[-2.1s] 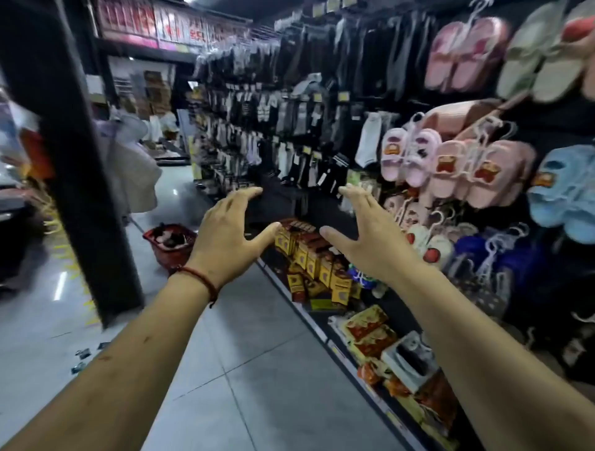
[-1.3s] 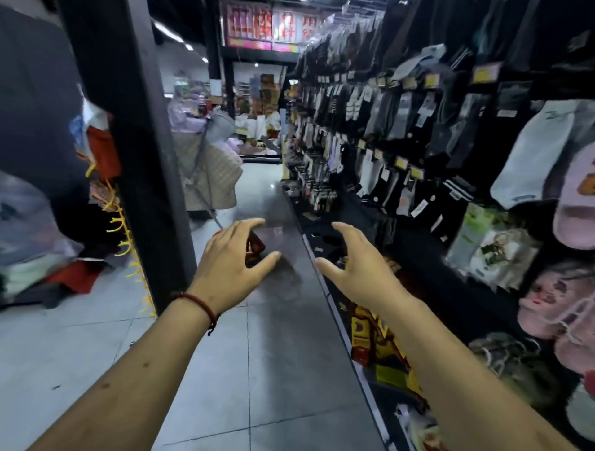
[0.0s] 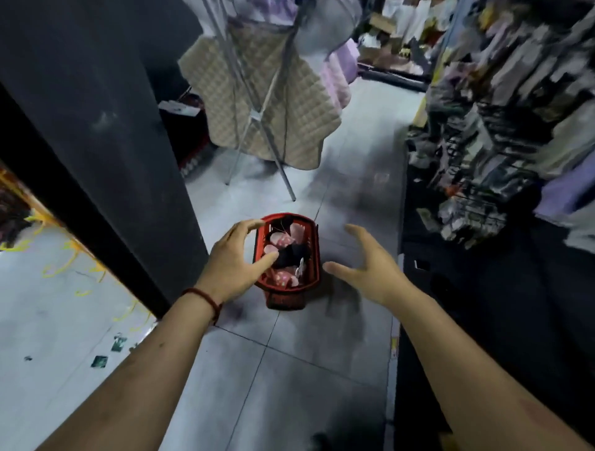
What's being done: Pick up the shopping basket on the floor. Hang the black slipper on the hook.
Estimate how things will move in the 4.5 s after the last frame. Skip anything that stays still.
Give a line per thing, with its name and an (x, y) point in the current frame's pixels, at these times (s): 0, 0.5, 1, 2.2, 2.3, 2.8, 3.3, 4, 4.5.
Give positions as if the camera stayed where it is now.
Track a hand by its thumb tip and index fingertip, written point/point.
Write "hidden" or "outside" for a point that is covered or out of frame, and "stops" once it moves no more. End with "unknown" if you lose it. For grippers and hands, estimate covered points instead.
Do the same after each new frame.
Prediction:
red shopping basket: (287, 259) (287, 259) (287, 259) (280, 262) (279, 268) (252, 373) outside hidden hidden
left hand: (277, 252)/(265, 223) (271, 181)/(255, 172) (266, 195)/(254, 196) (284, 295)/(276, 307) (286, 303)/(275, 318) outside unknown
right hand: (327, 262)/(346, 221) (301, 182)/(305, 165) (297, 176)/(292, 167) (279, 220)/(277, 221) (277, 225)/(274, 226) (198, 292)/(191, 298) outside unknown

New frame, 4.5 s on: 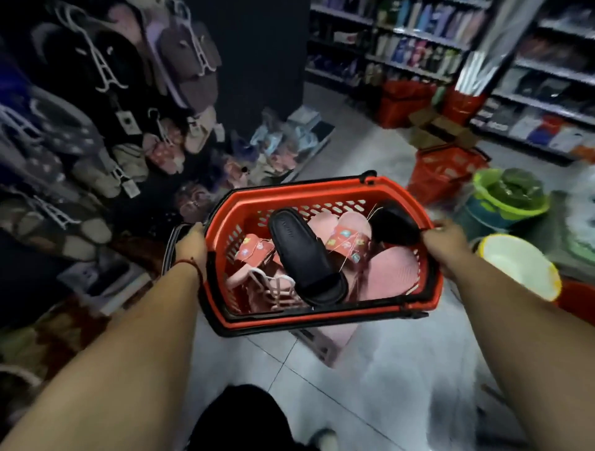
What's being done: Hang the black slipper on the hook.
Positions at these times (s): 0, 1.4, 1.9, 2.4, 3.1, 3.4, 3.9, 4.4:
red shopping basket: (318, 256) (248, 206) (246, 231) (245, 250) stops
white plastic slipper hanger: (274, 286) (274, 286) (274, 286) (274, 286) (274, 286) (274, 286) (223, 274) (205, 269)
black slipper: (308, 258) (308, 258) (308, 258) (308, 258) (308, 258) (308, 258) (267, 238) (268, 237)
left hand: (199, 223)/(208, 237) (195, 230)/(192, 238) unknown
right hand: (418, 236)/(421, 231) (283, 171)/(271, 165) unknown

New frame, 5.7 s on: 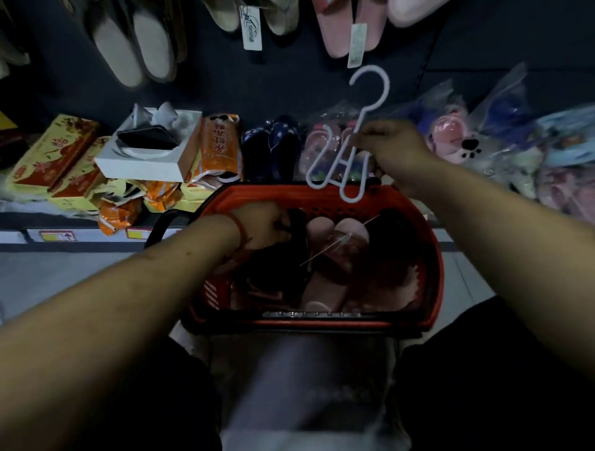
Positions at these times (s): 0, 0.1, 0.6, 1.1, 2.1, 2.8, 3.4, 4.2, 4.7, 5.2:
white plastic slipper hanger: (351, 144) (359, 150) (402, 137) (407, 140) (356, 176) (378, 156) (335, 191) (311, 187) (319, 189) (330, 160)
black slipper: (279, 256) (282, 262) (288, 235) (288, 235) (289, 233) (272, 250) (276, 242) (228, 246) (244, 262) (268, 245)
black slipper: (394, 240) (394, 240) (399, 241) (345, 215) (332, 248) (311, 210) (293, 227) stops
left hand: (288, 235)/(288, 230) (302, 233)/(302, 224) (391, 244)/(398, 210) (316, 233)/(317, 227) (320, 281)/(294, 245) (245, 222)/(275, 221) (268, 259)/(252, 255) (225, 240)/(194, 206) (268, 218)/(243, 197) (287, 229)/(257, 216)
right hand: (355, 138)/(352, 146) (360, 145)/(359, 150) (401, 135)/(399, 141) (408, 137)/(404, 142) (356, 171)/(354, 174) (380, 149)/(378, 154) (335, 176)/(330, 177) (311, 176)/(307, 178) (318, 178)/(315, 180) (329, 150)/(328, 155)

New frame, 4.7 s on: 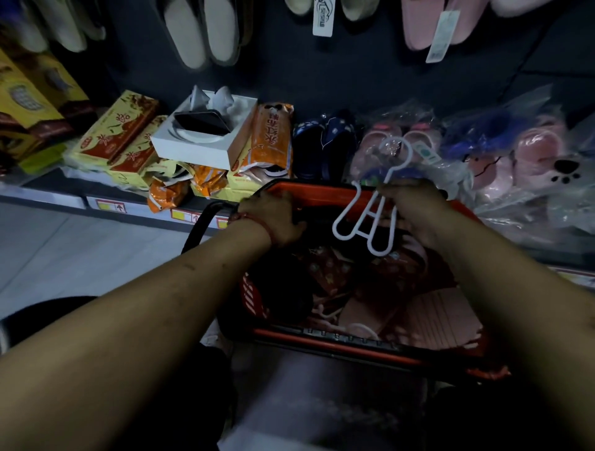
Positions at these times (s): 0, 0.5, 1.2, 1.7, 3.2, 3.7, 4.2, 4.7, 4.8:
white plastic slipper hanger: (377, 200) (398, 171) (410, 171) (361, 190) (288, 128) (319, 167) (335, 178) (325, 147) (320, 145)
black slipper: (282, 265) (312, 253) (307, 199) (314, 181) (251, 186) (263, 208) (281, 222) (279, 197) (273, 189)
black slipper: (339, 237) (339, 237) (339, 237) (339, 237) (342, 244) (366, 196) (371, 194) (362, 192) (356, 183)
left hand: (315, 224)/(290, 197) (336, 243)/(303, 220) (300, 216)/(351, 149) (314, 186)/(327, 120) (295, 132)/(281, 143) (322, 171)/(293, 181) (340, 181)/(311, 190) (329, 150)/(307, 162) (322, 147)/(299, 159)
right hand: (377, 188)/(374, 189) (399, 159)/(397, 165) (410, 155)/(410, 162) (360, 179)/(360, 186) (354, 234)/(360, 195) (365, 185)/(389, 126) (369, 193)/(384, 131) (359, 208)/(363, 144) (350, 205)/(356, 147)

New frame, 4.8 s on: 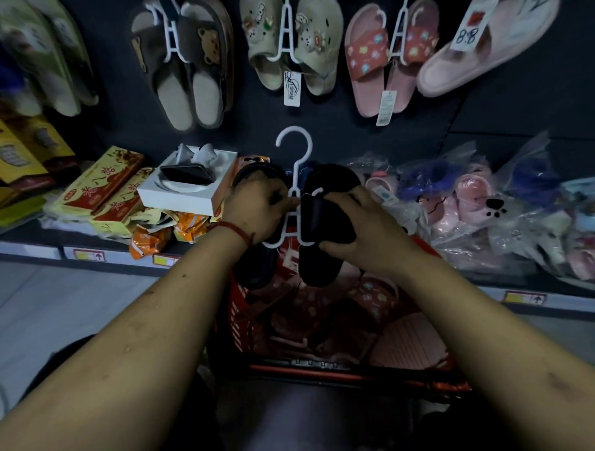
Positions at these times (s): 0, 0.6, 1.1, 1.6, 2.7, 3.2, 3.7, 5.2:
white plastic slipper hanger: (295, 195) (309, 199) (320, 205) (320, 182) (349, 4) outside outside outside
black slipper: (258, 232) (272, 224) (285, 238) (297, 215) (305, 56) outside outside outside
black slipper: (325, 225) (322, 229) (345, 235) (355, 213) (394, 18) outside outside outside
left hand: (296, 197)/(278, 208) (309, 200)/(298, 200) (324, 204)/(316, 195) (326, 177)/(319, 180) outside outside outside outside
right hand: (323, 244)/(324, 197) (323, 214)/(331, 202) (344, 198)/(343, 201) (353, 181)/(352, 176) outside outside outside outside

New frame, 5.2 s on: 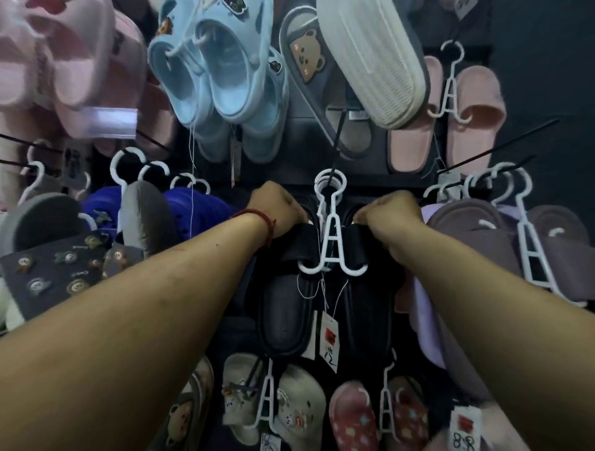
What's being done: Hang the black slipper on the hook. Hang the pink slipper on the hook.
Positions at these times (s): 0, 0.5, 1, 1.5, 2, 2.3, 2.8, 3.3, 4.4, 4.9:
black slipper: (288, 279) (284, 271) (290, 256) (290, 256) hidden hidden hidden hidden hidden hidden
black slipper: (367, 282) (361, 274) (364, 259) (364, 259) hidden hidden hidden hidden hidden hidden
left hand: (306, 219)/(304, 217) (299, 221)/(293, 212) (296, 375)/(278, 301) outside outside unknown
right hand: (355, 217)/(358, 214) (355, 222)/(355, 223) (357, 381)/(370, 310) outside unknown

